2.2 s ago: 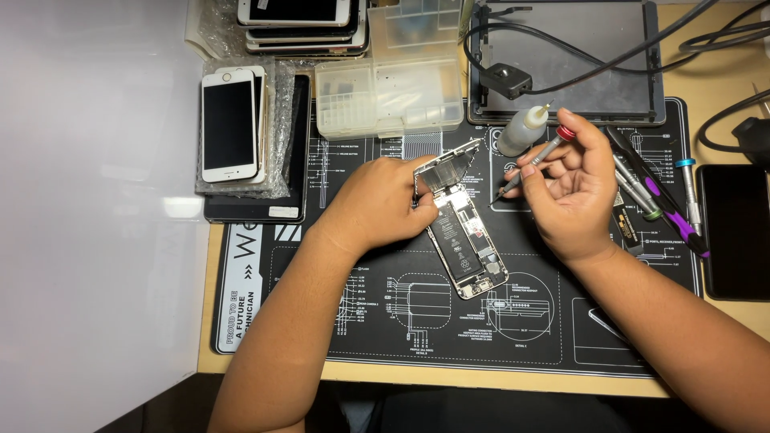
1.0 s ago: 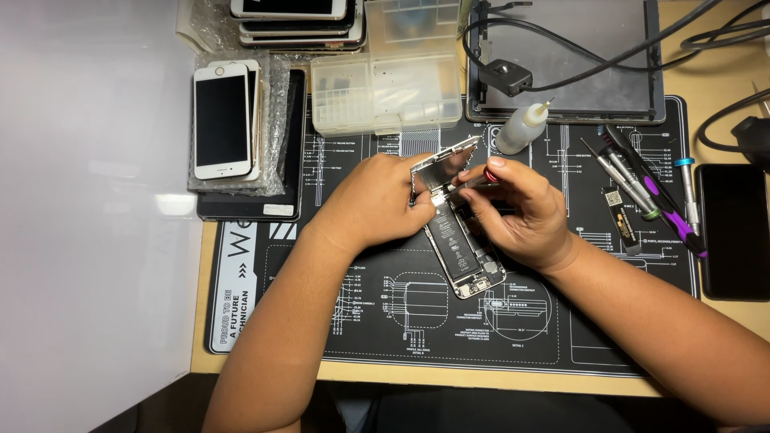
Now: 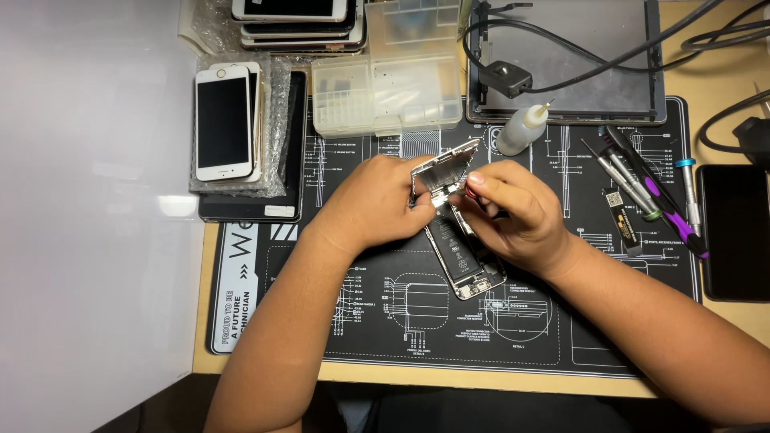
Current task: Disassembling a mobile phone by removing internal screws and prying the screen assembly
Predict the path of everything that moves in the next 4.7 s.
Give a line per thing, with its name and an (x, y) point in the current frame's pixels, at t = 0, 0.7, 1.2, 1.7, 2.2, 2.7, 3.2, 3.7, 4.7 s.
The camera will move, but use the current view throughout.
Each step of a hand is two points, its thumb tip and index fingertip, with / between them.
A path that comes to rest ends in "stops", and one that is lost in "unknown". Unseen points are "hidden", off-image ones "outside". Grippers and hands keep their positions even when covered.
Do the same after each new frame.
red-capped precision screwdriver: (462, 194) (461, 193) (460, 194) (460, 192) (520, 201) (564, 149) stops
right hand: (459, 196)/(467, 176) (455, 196)/(468, 171) (454, 197)/(465, 178) (456, 195)/(465, 175) (499, 203)/(549, 194) (556, 150)/(616, 112) (550, 146)/(607, 107) stops

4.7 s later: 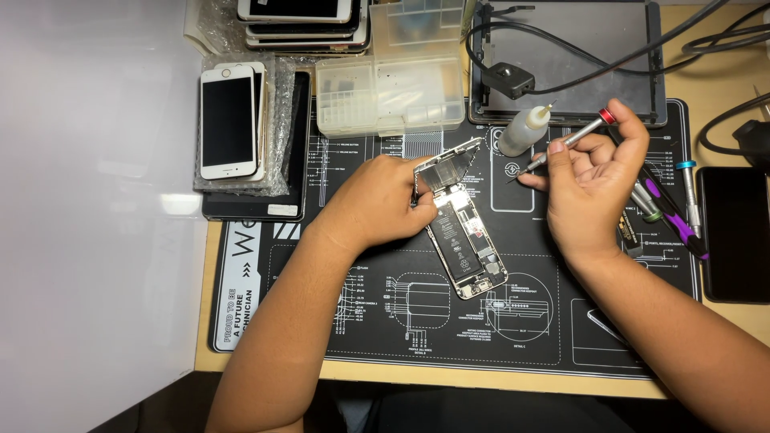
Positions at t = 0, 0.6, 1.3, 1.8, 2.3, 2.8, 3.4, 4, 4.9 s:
red-capped precision screwdriver: (562, 146) (501, 186) (494, 184) (485, 196) (480, 191) (483, 195) (546, 178) (538, 154) (561, 150)
right hand: (555, 146)/(612, 110) (485, 198)/(528, 160) (480, 194)/(516, 156) (470, 202)/(496, 182) (474, 196)/(497, 177) (472, 195)/(492, 182) (530, 181)/(601, 139) (536, 148)/(541, 140) (554, 146)/(613, 108)

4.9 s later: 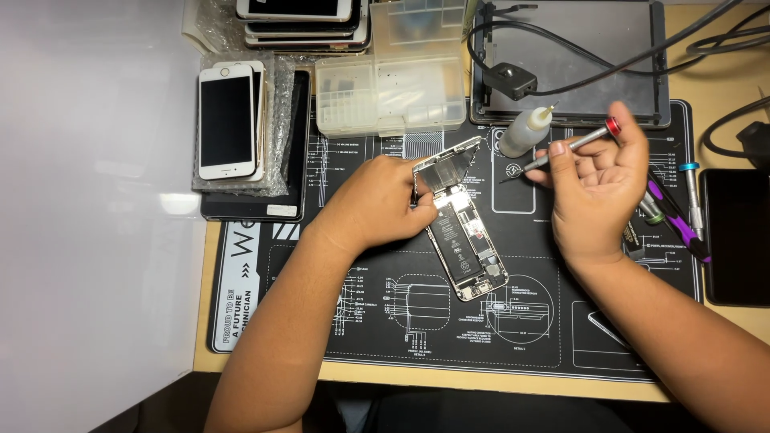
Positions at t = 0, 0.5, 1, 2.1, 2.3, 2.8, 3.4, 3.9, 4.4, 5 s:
red-capped precision screwdriver: (563, 150) (563, 146) (556, 173) (504, 187) (504, 187) (504, 183) (503, 184) (490, 194) (484, 193) (484, 198)
right hand: (556, 147)/(617, 108) (558, 144)/(614, 111) (549, 167)/(607, 147) (494, 192)/(532, 157) (492, 193)/(532, 157) (493, 190)/(535, 151) (493, 191)/(534, 152) (476, 199)/(508, 173) (472, 199)/(495, 175) (475, 197)/(496, 179)

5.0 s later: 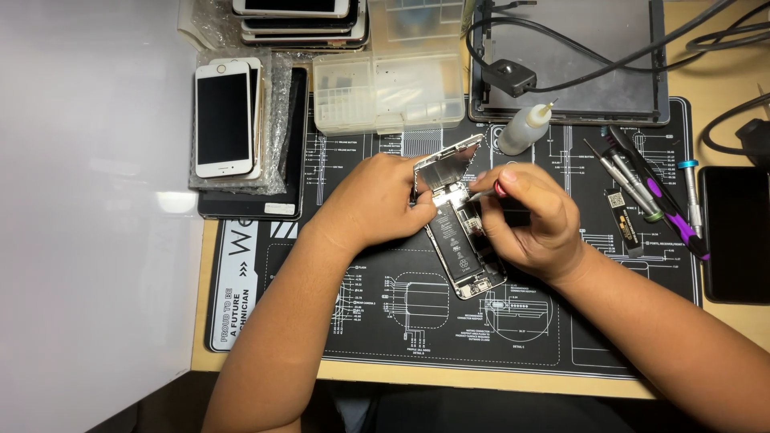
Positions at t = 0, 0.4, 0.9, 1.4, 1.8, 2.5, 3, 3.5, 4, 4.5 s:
red-capped precision screwdriver: (484, 195) (482, 195) (527, 162) (527, 161) (535, 160) (561, 148) stops
right hand: (474, 194)/(496, 176) (474, 200)/(492, 180) (517, 157)/(526, 151) (515, 157)/(523, 153) (520, 164)/(544, 130) (557, 148)/(611, 112) (556, 145)/(610, 109) (548, 144)/(607, 107) stops

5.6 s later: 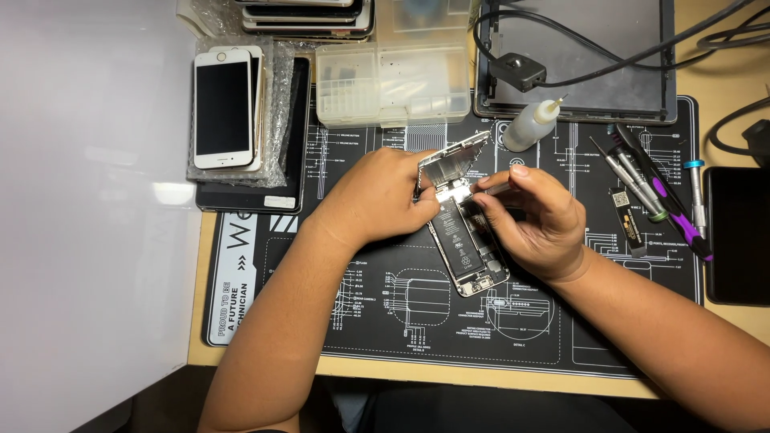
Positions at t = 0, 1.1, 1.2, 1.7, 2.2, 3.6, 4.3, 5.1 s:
red-capped precision screwdriver: (496, 189) (497, 185) (496, 185) (496, 186) (499, 186) (472, 198) (475, 199) (481, 201)
left hand: (432, 190)/(418, 192) (431, 191)/(419, 192) (433, 190)/(420, 191) (432, 190)/(419, 191) (431, 191)/(418, 193) (432, 190)/(419, 191) (432, 190)/(419, 192) (434, 202)/(435, 188)
right hand: (478, 197)/(514, 166) (482, 192)/(521, 155) (482, 192)/(520, 155) (482, 194)/(520, 159) (485, 195)/(523, 159) (467, 206)/(481, 185) (469, 207)/(481, 184) (471, 209)/(478, 192)

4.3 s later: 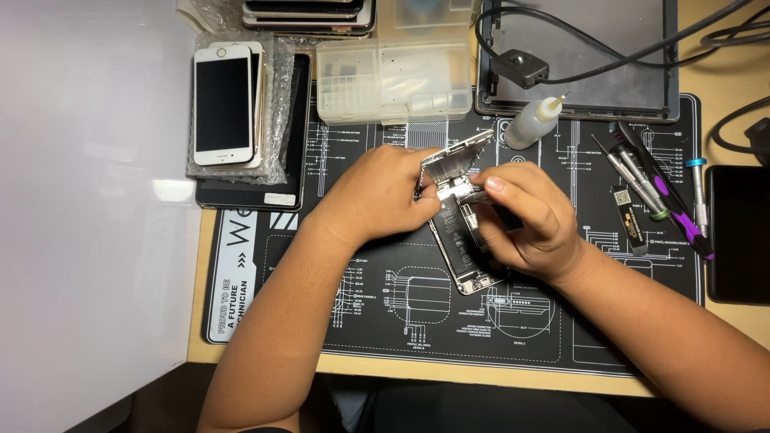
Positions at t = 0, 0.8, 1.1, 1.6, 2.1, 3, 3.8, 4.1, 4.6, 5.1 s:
white smartphone with loose screen: (464, 233) (463, 232) (467, 230) (474, 226) (475, 233) (468, 239) (509, 189) (523, 193) (512, 202) (507, 215)
red-capped precision screwdriver: (479, 195) (486, 196) (513, 207) (589, 185) (622, 171) stops
left hand: (433, 187)/(420, 189) (435, 199)/(437, 185) (429, 207)/(449, 187) (414, 211)/(438, 201) (427, 220)/(460, 183) (447, 194)/(451, 177) (454, 170)/(458, 147) (460, 174)/(464, 153) (445, 192)/(449, 180) (480, 218)/(491, 206)
right hand: (471, 204)/(482, 182) (473, 206)/(480, 189) (482, 211)/(496, 199) (580, 213)/(574, 183) (561, 211)/(572, 180) (487, 295)/(490, 256) (581, 201)/(547, 179) (601, 217)/(553, 181) (571, 220)/(541, 190) (558, 239)/(527, 209)

